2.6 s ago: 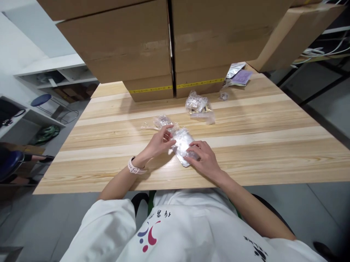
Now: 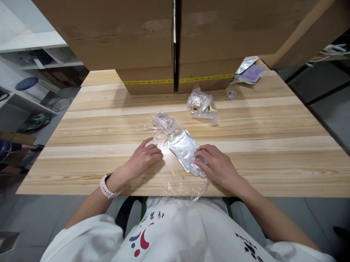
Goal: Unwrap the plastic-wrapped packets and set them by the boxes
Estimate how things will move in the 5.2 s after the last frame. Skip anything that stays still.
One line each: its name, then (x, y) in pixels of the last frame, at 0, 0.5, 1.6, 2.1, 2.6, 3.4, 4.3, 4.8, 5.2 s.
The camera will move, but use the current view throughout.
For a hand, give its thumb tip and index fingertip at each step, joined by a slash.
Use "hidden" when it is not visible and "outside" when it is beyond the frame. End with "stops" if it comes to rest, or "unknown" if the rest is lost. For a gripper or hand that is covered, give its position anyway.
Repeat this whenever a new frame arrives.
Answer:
silver foil packets: (185, 151) (181, 157) (181, 157) (181, 157) (181, 157) (185, 165) (263, 114) (245, 94) (246, 96)
clear plastic wrap sheet: (183, 175) (191, 159) (199, 165) (198, 163) (199, 174) (204, 174) (194, 166) (150, 142) (82, 92)
left hand: (159, 155)/(163, 161) (144, 152)/(153, 153) (164, 206)/(166, 189) (153, 189)/(157, 190) (152, 206)/(151, 204) (189, 168)/(181, 168) (197, 172)/(204, 169) (157, 128)/(143, 132) (110, 77)/(111, 91)
right hand: (197, 159)/(197, 159) (233, 150)/(233, 151) (228, 189)/(224, 189) (228, 181)/(222, 181) (244, 199)/(233, 193) (193, 165)/(193, 145) (264, 110)/(284, 102) (254, 95)/(264, 90) (251, 109)/(257, 101)

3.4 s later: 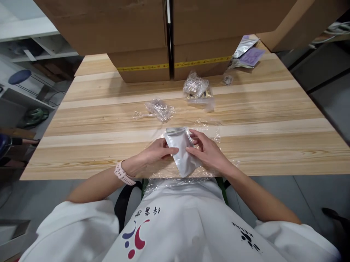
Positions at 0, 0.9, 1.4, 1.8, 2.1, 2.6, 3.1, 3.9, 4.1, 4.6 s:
silver foil packets: (181, 151) (260, 98) (242, 79) stops
clear plastic wrap sheet: (197, 154) (187, 151) (137, 128) (72, 78) (89, 90) (89, 95) stops
small purple and yellow packets: (159, 110) (159, 110) (159, 110) (159, 110) (159, 110) (162, 111) (166, 116) (154, 115) (160, 114) (168, 121)
clear plastic wrap sheet: (156, 111) (156, 111) (156, 111) (156, 111) (156, 111) (161, 113) (169, 117) (163, 117) (166, 115) (175, 135)
left hand: (183, 149)/(175, 150) (192, 155)/(198, 152) (150, 110)/(136, 115) (101, 61)/(103, 76) (120, 81)/(112, 74) (158, 112)/(150, 106) (155, 121)/(155, 112) (113, 103)/(108, 103) (121, 107)/(118, 106) (149, 114)/(147, 114)
right hand: (187, 148)/(188, 130) (261, 93)/(281, 85) (251, 79)/(262, 74) (247, 94)/(254, 85) (222, 98)/(223, 89) (162, 112)/(162, 105) (176, 94)/(179, 106) (186, 124)/(188, 126) (193, 108)/(193, 111) (178, 128)/(176, 131)

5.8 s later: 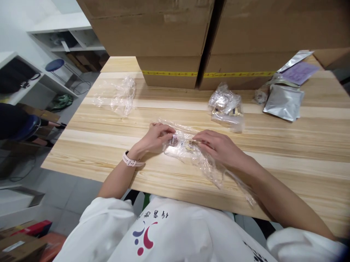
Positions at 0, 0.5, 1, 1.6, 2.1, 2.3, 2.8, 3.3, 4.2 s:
small purple and yellow packets: (180, 142) (179, 149) (171, 146) (199, 140) (295, 125) (286, 121) (292, 127) stops
clear plastic wrap sheet: (197, 155) (187, 152) (194, 151) (185, 148) (171, 144) (172, 144) (141, 130) (109, 92) (108, 99)
small clear snack packets: (224, 100) (224, 100) (224, 100) (224, 100) (224, 100) (224, 100) (224, 100) (224, 100) (197, 134)
clear plastic wrap sheet: (223, 98) (223, 98) (223, 98) (223, 98) (223, 98) (223, 98) (223, 98) (223, 98) (197, 132)
left hand: (172, 134)/(174, 134) (175, 162)/(179, 123) (171, 163)/(174, 118) (172, 139)/(175, 135) (153, 129)/(161, 119) (162, 140)/(164, 122) (128, 125)/(135, 120) (124, 96)/(122, 100) (191, 133)/(187, 124)
right hand: (200, 144)/(192, 142) (193, 157)/(191, 149) (171, 155)/(163, 138) (202, 147)/(201, 138) (281, 127)/(314, 117) (265, 126)/(301, 110) (280, 128)/(314, 107) (244, 132)/(255, 116) (211, 121)/(195, 127)

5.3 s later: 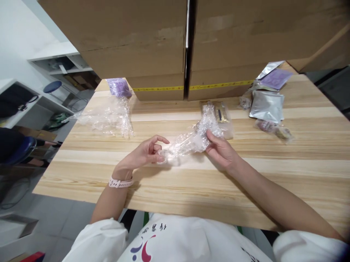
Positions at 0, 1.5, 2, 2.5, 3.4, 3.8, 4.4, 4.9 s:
small clear snack packets: (185, 145) (175, 159) (183, 158) (186, 152) (175, 145) (184, 146) (184, 154) (182, 157)
clear plastic wrap sheet: (192, 140) (198, 161) (203, 172) (195, 172) (193, 158) (202, 162) (203, 169) (199, 166)
left hand: (167, 159)/(168, 146) (164, 157)/(163, 154) (172, 146)/(172, 149) (194, 150)/(189, 146) (168, 156)/(172, 145) (173, 152)/(179, 138) (185, 172)/(183, 171) (180, 172)/(178, 171)
right hand: (205, 130)/(203, 128) (244, 170)/(255, 172) (208, 161)/(206, 152) (193, 165)/(192, 168) (227, 146)/(227, 146) (231, 155)/(230, 154) (229, 157)/(230, 156) (235, 158)/(233, 158)

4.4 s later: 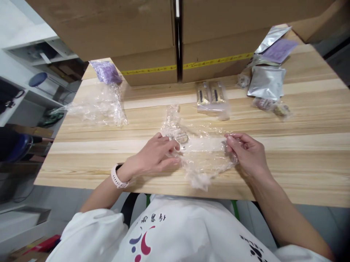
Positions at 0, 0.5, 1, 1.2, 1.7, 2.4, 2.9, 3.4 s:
small clear snack packets: (178, 138) (176, 141) (190, 145) (191, 148) (192, 143) (196, 144) (187, 139) (186, 148)
clear plastic wrap sheet: (198, 151) (194, 148) (201, 158) (199, 161) (195, 155) (202, 156) (199, 159) (198, 164)
left hand: (179, 154)/(178, 155) (174, 155)/(172, 154) (146, 154)/(145, 154) (163, 147)/(159, 144) (160, 127)/(160, 131) (173, 154)/(181, 141) (172, 148)/(172, 124) (179, 165)/(175, 125)
right hand: (224, 137)/(225, 137) (230, 138)/(228, 139) (247, 147)/(249, 146) (230, 145)/(231, 135) (216, 132)/(214, 135) (231, 131)/(231, 137) (217, 141)/(220, 124) (179, 163)/(181, 148)

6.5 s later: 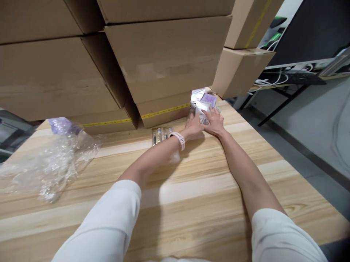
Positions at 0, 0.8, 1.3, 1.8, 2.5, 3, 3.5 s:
plastic-wrapped gold packets: (163, 138) (167, 144) (167, 144) (169, 145) (149, 188) (145, 184) (138, 206)
cardboard box with yellow tape: (164, 109) (162, 110) (158, 112) stops
left hand: (201, 125)/(203, 117) (168, 130)/(166, 121) (164, 133)/(161, 124) (165, 142)/(165, 135) (138, 189)/(139, 179) (149, 187)/(149, 176) (147, 198)/(153, 178)
right hand: (199, 125)/(202, 112) (193, 97)/(183, 101) (187, 102)/(181, 105) (178, 118)/(181, 113) (153, 178)/(153, 163) (149, 178)/(153, 158) (138, 179)/(151, 180)

